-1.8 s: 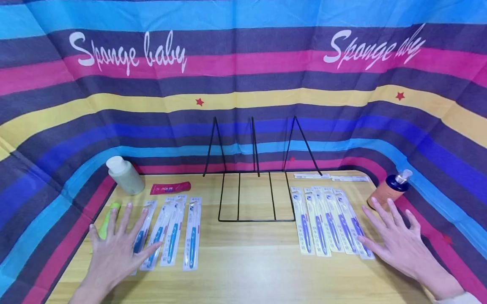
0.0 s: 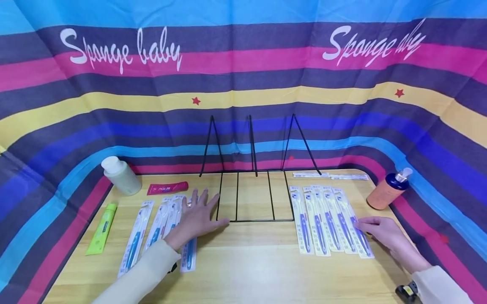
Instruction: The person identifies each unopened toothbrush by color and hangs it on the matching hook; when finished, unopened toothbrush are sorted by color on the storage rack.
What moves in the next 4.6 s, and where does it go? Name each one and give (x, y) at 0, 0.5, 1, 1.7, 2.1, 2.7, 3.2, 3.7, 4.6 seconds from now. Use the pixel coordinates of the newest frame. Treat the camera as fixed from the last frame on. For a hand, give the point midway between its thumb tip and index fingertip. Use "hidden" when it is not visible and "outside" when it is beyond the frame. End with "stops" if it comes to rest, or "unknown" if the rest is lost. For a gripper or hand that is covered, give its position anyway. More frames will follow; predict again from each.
packaged purple toothbrush: (355, 223) (358, 223) (361, 217) (339, 198) (327, 202) (312, 186) (302, 157) (295, 144) (293, 146)
right hand: (360, 226) (363, 225) (365, 217) (346, 207) (334, 209) (319, 192) (307, 160) (299, 147) (311, 148)

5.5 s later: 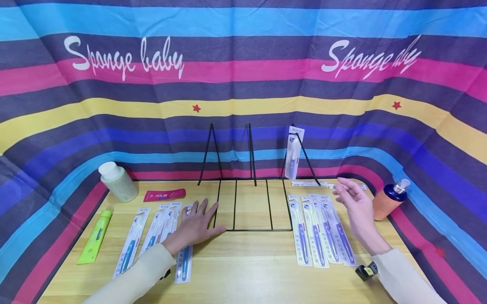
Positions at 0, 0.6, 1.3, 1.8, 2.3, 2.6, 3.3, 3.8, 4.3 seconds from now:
packaged purple toothbrush: (339, 230) (339, 230) (338, 231) (342, 231) (345, 233) (344, 225) (332, 303) stops
right hand: (340, 184) (348, 220) (344, 237) (347, 237) (346, 235) (348, 228) (327, 228) (327, 235) (328, 243)

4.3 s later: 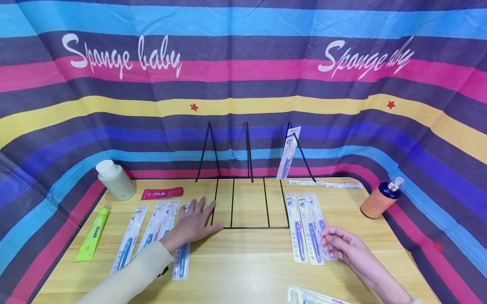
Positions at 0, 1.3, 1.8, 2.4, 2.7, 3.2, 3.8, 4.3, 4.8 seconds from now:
packaged purple toothbrush: (325, 299) (325, 302) (326, 295) (319, 254) (320, 230) (319, 210) (314, 208) (300, 184) (290, 158)
right hand: (324, 240) outside (334, 301) (323, 253) (324, 233) (323, 212) (317, 212) (303, 185) (293, 160)

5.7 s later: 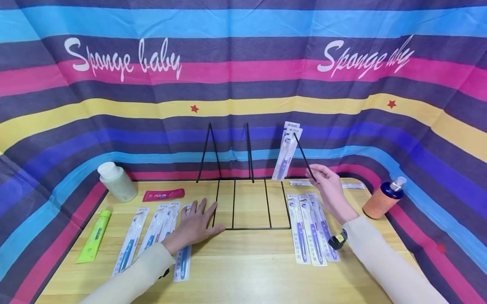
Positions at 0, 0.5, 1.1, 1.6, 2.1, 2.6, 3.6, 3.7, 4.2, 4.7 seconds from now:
packaged purple toothbrush: (323, 226) (323, 226) (324, 225) (332, 226) (336, 232) (327, 223) (311, 207) (307, 202) (293, 166) (293, 163)
right hand: (311, 169) (324, 204) (328, 229) (335, 228) (336, 226) (329, 218) (316, 208) (311, 202) (295, 169) (301, 178)

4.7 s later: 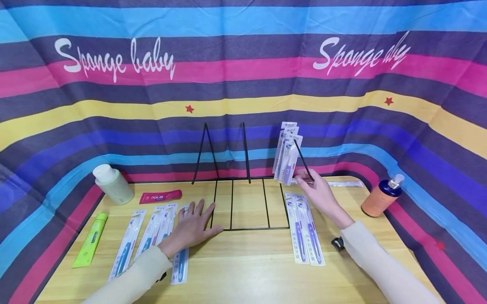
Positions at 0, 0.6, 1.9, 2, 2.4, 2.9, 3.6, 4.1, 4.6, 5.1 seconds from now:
packaged purple toothbrush: (310, 230) (311, 230) (321, 228) (319, 223) (321, 209) (313, 212) (298, 181) (295, 162) (290, 166) (290, 166)
right hand: (299, 177) (314, 226) (322, 224) (321, 222) (324, 215) (317, 221) (302, 188) (298, 173) (307, 187) (300, 222)

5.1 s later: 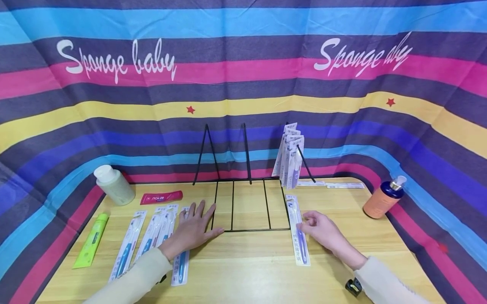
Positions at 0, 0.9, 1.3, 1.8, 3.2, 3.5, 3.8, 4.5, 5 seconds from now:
packaged purple toothbrush: (298, 231) (300, 237) (300, 239) (302, 233) (300, 186) (296, 176) stops
right hand: (301, 223) (302, 241) (303, 240) (310, 239) (304, 198) (296, 187) (294, 190) (271, 230) (264, 216)

